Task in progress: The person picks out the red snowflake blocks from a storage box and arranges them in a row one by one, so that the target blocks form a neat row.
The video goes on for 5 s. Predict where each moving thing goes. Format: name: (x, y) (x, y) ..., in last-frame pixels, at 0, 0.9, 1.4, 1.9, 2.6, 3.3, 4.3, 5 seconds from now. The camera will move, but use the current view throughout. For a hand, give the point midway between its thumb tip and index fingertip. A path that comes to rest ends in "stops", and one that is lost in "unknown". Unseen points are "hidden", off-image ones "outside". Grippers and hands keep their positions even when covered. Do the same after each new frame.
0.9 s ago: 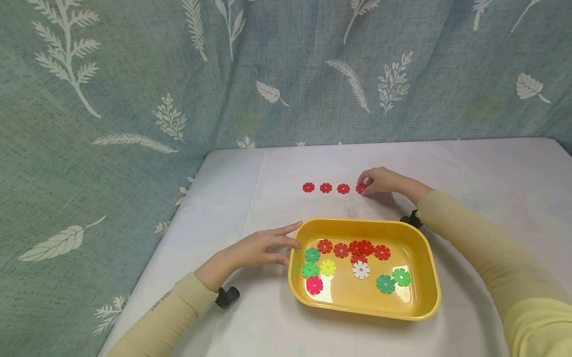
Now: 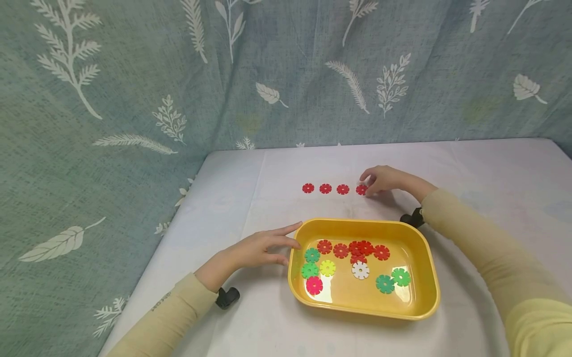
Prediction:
red snowflake block: (324, 246) (324, 246) (324, 246) (324, 246) (325, 248) (324, 257) (327, 260) (330, 253)
right hand: (350, 188) (352, 187) (339, 212) (321, 242) (311, 251) (313, 260) (316, 264) (315, 259)

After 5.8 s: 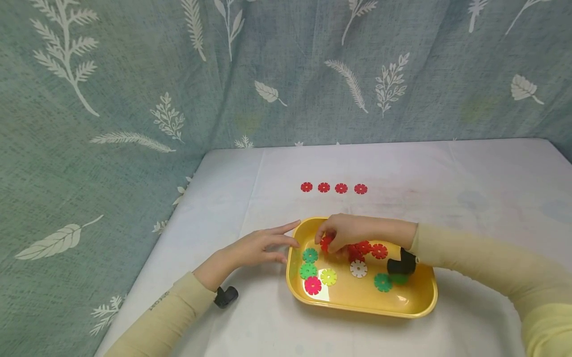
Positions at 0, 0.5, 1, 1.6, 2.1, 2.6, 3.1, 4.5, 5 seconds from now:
red snowflake block: (326, 242) (334, 220) (355, 189) (373, 175) (379, 177) (382, 182) (381, 187) stops
right hand: (311, 250) (320, 227) (341, 194) (358, 178) (365, 178) (368, 183) stops

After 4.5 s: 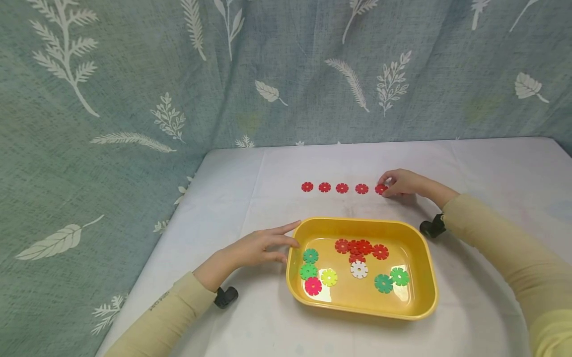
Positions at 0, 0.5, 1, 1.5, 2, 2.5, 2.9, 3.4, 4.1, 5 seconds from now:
red snowflake block: (341, 246) (341, 246) (341, 246) (341, 246) (341, 246) (341, 246) (342, 245) (341, 248) (341, 255) (340, 259)
right hand: (370, 191) (370, 187) (367, 175) (352, 192) (336, 227) (328, 246) (328, 254) (328, 256) (326, 263) (326, 266)

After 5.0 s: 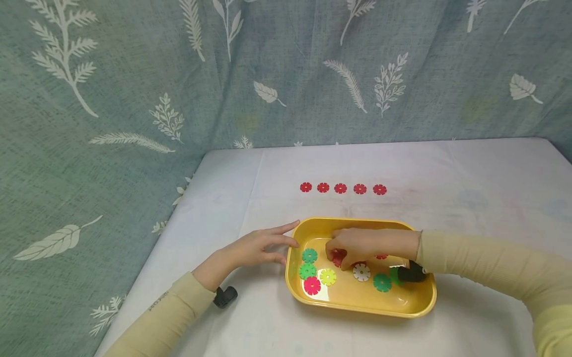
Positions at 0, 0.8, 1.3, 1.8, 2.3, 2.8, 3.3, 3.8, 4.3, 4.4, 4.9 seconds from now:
red snowflake block: (339, 259) (339, 268) (337, 267) (334, 258) (338, 240) (352, 222) (371, 203) (389, 179) (397, 178) (399, 179) (401, 186)
right hand: (325, 266) (325, 271) (323, 268) (321, 255) (326, 238) (342, 222) (361, 202) (377, 177) (386, 177) (387, 178) (390, 186)

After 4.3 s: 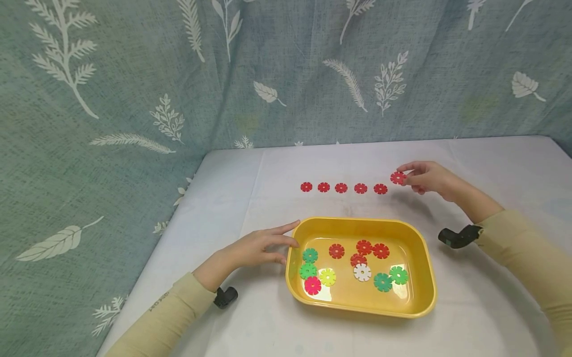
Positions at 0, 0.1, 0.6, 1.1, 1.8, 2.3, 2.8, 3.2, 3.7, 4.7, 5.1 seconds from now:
red snowflake block: (398, 178) (400, 178) (402, 185) (404, 188) stops
right hand: (387, 176) (388, 178) (391, 185) (395, 189) (398, 181) (394, 173) (372, 186) (350, 208) (331, 229) (322, 254) (325, 260)

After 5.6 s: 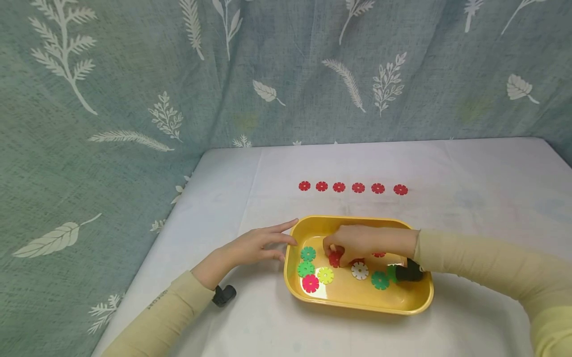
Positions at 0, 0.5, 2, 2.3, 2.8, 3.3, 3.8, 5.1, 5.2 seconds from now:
red snowflake block: (335, 259) (332, 259) (356, 206) (374, 191) (405, 172) (420, 174) (426, 180) (421, 190) (421, 190)
right hand: (322, 263) (320, 260) (344, 209) (361, 193) (392, 172) (406, 174) (411, 181) (412, 191) (413, 191)

